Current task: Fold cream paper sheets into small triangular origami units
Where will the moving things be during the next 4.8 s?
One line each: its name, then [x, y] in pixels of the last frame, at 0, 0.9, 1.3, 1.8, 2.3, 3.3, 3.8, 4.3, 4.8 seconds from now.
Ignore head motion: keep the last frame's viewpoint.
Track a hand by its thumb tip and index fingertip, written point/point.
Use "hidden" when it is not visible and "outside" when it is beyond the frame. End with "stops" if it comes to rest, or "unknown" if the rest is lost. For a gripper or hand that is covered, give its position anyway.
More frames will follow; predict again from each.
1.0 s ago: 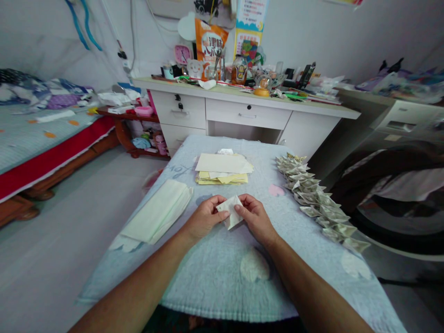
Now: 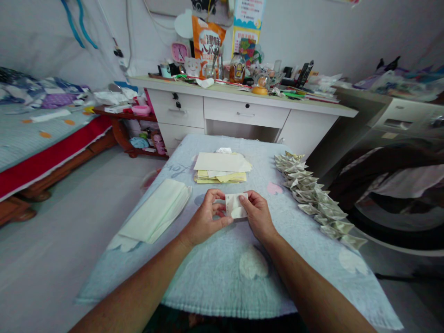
small folded cream paper: [237, 206] [233, 202] [233, 204] [232, 201] [232, 201] [226, 202] [232, 205] [227, 216] [224, 219]
left hand: [233, 219]/[225, 199] [225, 205]/[229, 196] [225, 211]/[225, 209] [225, 212]/[227, 212] [224, 214]/[228, 214] [226, 208]/[218, 183] [219, 197]/[227, 199] [227, 206]/[228, 206] [225, 207]/[221, 211]
right hand: [241, 197]/[241, 203] [230, 209]/[232, 196] [230, 210]/[231, 201] [229, 210]/[233, 199] [226, 211]/[232, 199] [231, 210]/[233, 195] [234, 207]/[231, 209] [229, 212]/[230, 209] [229, 212]/[230, 213]

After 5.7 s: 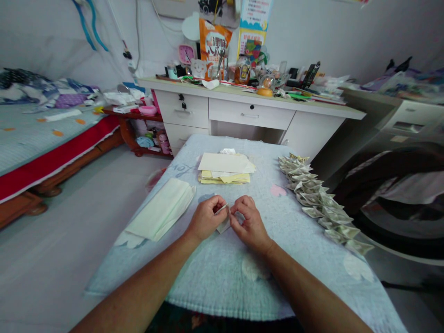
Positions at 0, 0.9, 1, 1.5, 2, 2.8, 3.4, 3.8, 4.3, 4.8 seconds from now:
small folded cream paper: [225, 220] [225, 219] [227, 220] [228, 223] [232, 223] [232, 223] [233, 217] [237, 213] [233, 214] [230, 208]
left hand: [226, 210]/[226, 212] [226, 211]/[225, 211] [229, 210]/[226, 210] [233, 216]/[226, 215] [230, 218]/[231, 213] [233, 211]/[232, 213] [233, 213]/[228, 216] [231, 209]/[229, 214] [232, 212]/[231, 207] [226, 205]/[227, 200]
right hand: [232, 216]/[230, 216] [231, 218]/[230, 219] [238, 209]/[236, 212] [228, 214]/[232, 216] [231, 212]/[236, 216] [234, 210]/[237, 214] [236, 210]/[236, 212] [241, 204]/[242, 209] [235, 210]/[235, 213] [239, 208]/[239, 212]

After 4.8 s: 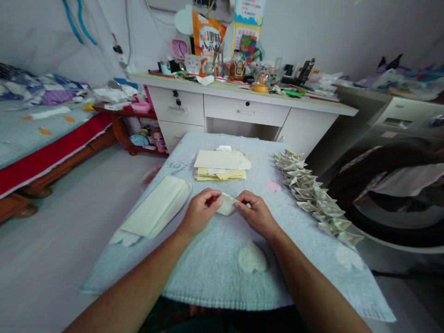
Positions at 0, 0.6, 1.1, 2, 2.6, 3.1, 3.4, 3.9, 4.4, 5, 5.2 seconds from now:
small folded cream paper: [226, 204] [229, 205] [227, 211] [227, 213] [226, 212] [226, 212] [225, 213] stops
left hand: [222, 201]/[223, 196] [219, 212]/[224, 215] [228, 216]/[232, 213] [221, 218]/[231, 201] [221, 219]/[235, 211] [220, 219]/[235, 215] [220, 219]/[235, 216] [220, 218]/[229, 195] [218, 211]/[225, 202] [216, 212]/[220, 213] [221, 213]/[220, 212]
right hand: [235, 203]/[235, 208] [244, 202]/[235, 202] [237, 205]/[234, 206] [237, 209]/[226, 202] [239, 206]/[236, 202] [234, 206]/[236, 200] [237, 210]/[236, 195] [236, 213]/[228, 207] [233, 214]/[225, 209] [225, 216]/[225, 205] [224, 217]/[227, 202]

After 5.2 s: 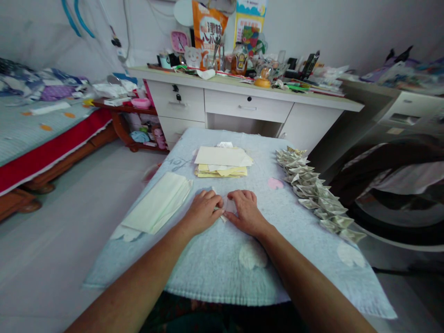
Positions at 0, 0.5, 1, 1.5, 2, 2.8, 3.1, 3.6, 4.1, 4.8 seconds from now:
right hand: [225, 213]/[228, 199] [229, 202]/[236, 189] [225, 195]/[236, 186] [229, 205]/[236, 186] [240, 203]/[237, 191] [228, 213]/[228, 214] [231, 212]/[231, 210] [237, 213]/[232, 213] [235, 215]/[234, 213] [232, 211]/[231, 214]

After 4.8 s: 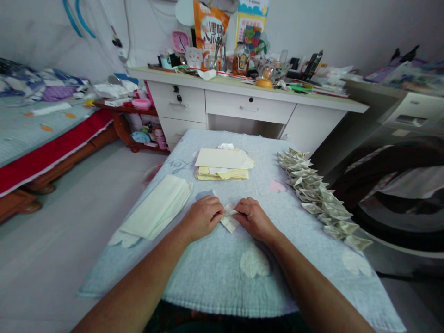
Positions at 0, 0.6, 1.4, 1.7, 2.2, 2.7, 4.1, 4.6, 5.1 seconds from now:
left hand: [223, 216]/[222, 218] [226, 220]/[225, 212] [222, 213]/[221, 217] [222, 211]/[221, 215] [221, 211]/[219, 215] [221, 212]/[218, 213] [226, 214]/[232, 207] stops
right hand: [233, 215]/[232, 218] [234, 213]/[231, 214] [240, 214]/[239, 215] [239, 211]/[240, 214] [239, 210]/[242, 214] [239, 210]/[242, 214] [242, 211]/[245, 214] [230, 210]/[238, 197] [233, 211]/[239, 194]

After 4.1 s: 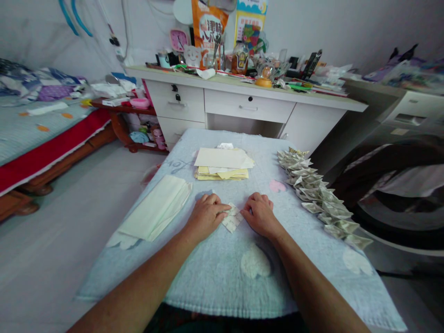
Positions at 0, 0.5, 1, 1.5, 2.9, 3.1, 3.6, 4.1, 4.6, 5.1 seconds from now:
small folded cream paper: [232, 217] [231, 218] [230, 218] [231, 217] [229, 216] [229, 218] [231, 207] [234, 201] [235, 202] [232, 206]
left hand: [226, 214]/[232, 207] [226, 214]/[232, 208] [224, 212]/[232, 207] [223, 212]/[232, 207] [217, 205]/[223, 203] [225, 213]/[226, 204] [224, 205]/[228, 198] [229, 205]/[225, 202] [229, 209]/[229, 206] [232, 211]/[230, 207]
right hand: [242, 211]/[245, 214] [230, 210]/[238, 197] [233, 211]/[238, 194] [247, 214]/[245, 192] [230, 212]/[233, 201] [232, 212]/[233, 205] [233, 208]/[236, 198] [233, 207]/[237, 205] [236, 207]/[238, 211] [237, 209]/[235, 204]

